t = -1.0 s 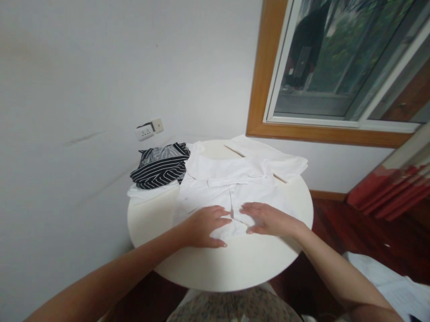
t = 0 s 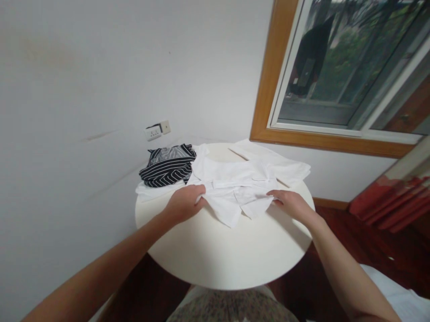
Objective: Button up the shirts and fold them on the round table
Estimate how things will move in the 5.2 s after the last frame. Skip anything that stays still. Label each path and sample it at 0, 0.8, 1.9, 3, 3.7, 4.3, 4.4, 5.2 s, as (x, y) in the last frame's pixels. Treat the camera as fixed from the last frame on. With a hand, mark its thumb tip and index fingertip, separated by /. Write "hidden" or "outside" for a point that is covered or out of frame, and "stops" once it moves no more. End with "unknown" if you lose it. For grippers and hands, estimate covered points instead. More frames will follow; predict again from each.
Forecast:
white button-up shirt: (235, 186) (232, 178) (232, 178) (236, 178) (232, 178) (233, 179) (233, 179) (234, 200)
left hand: (202, 198)/(203, 196) (209, 180)/(220, 174) (213, 177)/(214, 173) (212, 182)/(213, 178) (202, 164)/(200, 163) stops
right hand: (277, 200)/(267, 195) (253, 181)/(249, 177) (256, 173)/(256, 175) (266, 173)/(267, 173) (268, 169)/(270, 170) (271, 169)/(277, 171) (272, 170)/(277, 173) (290, 217)/(284, 217)

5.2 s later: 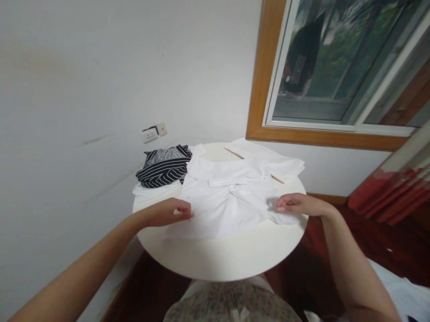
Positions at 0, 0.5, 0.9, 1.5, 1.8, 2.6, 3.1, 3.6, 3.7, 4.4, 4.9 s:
right hand: (281, 211)/(277, 211) (248, 201)/(252, 200) (250, 199)/(254, 195) (249, 197)/(244, 186) (241, 196)/(233, 184) (255, 216)/(250, 213) (286, 205)/(292, 212) (294, 194)/(297, 191) (297, 199)/(296, 195) (252, 202)/(248, 192) (251, 207)/(247, 194)

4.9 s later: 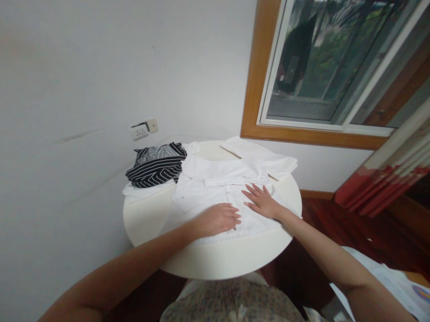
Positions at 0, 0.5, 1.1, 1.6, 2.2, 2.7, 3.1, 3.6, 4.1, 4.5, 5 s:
white button-up shirt: (228, 194) (226, 194) (226, 197) (225, 197) (225, 198) (225, 197) (226, 199) (226, 199) (228, 198) (228, 193) (230, 183)
left hand: (235, 229)/(242, 227) (228, 235)/(235, 233) (212, 242)/(223, 222) (217, 227)/(225, 217) (223, 233)/(228, 207) (223, 232)/(228, 208) (221, 239)/(228, 211) (203, 261)/(216, 234) (184, 235)/(199, 227) (165, 216)/(177, 205) (173, 179)/(174, 180)
right hand: (247, 205)/(243, 192) (245, 202)/(241, 195) (235, 216)/(231, 199) unknown

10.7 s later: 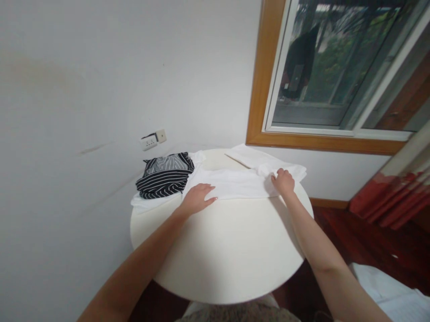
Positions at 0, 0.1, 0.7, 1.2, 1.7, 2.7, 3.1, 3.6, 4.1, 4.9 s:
white button-up shirt: (232, 183) (234, 184) (229, 185) (234, 187) (262, 195) (266, 161) (268, 157) (267, 164) stops
black shirt with white stripes: (165, 175) (165, 175) (165, 175) (165, 175) (165, 175) (165, 175) (165, 175) (168, 176) (168, 176) (178, 175)
left hand: (214, 196)/(214, 188) (204, 192)/(202, 187) (195, 189)/(186, 196) (198, 189)/(199, 188) (212, 197)/(213, 189) (252, 165)/(246, 162) (247, 185)/(244, 175) (183, 177)/(169, 167) (169, 170)/(167, 168) (197, 171)/(196, 172)
right hand: (273, 175)/(278, 172) (273, 176)/(281, 175) (265, 181)/(272, 184) (265, 178)/(262, 178) (297, 182)/(292, 173) (280, 172)/(287, 168) (287, 163)/(301, 152) (248, 172)/(251, 161) (238, 189)/(237, 183) (237, 191)/(235, 187)

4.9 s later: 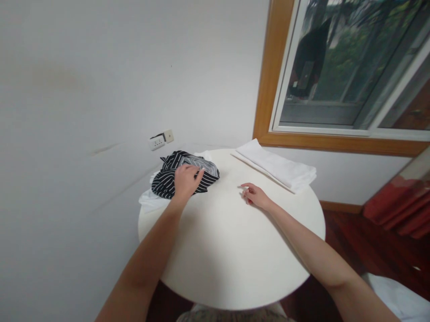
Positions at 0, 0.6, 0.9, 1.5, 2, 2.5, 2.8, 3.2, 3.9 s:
black shirt with white stripes: (185, 174) (186, 181) (187, 184) (201, 190) (201, 191) (204, 193) (203, 196) (207, 197) (217, 197)
left hand: (203, 171)/(202, 172) (183, 166)/(181, 165) (225, 184)/(226, 183) (226, 184)/(226, 183) (214, 182)/(214, 181) (231, 215)/(232, 216) (215, 191)/(219, 188) (224, 184)/(228, 174) (218, 192)/(221, 187)
right hand: (243, 192)/(241, 188) (243, 193)/(240, 190) (246, 187)/(243, 185) (239, 196)/(238, 197) (240, 192)/(241, 200) (252, 191)/(247, 176) (251, 193)/(248, 193) (242, 196)/(239, 183) (264, 190)/(261, 188)

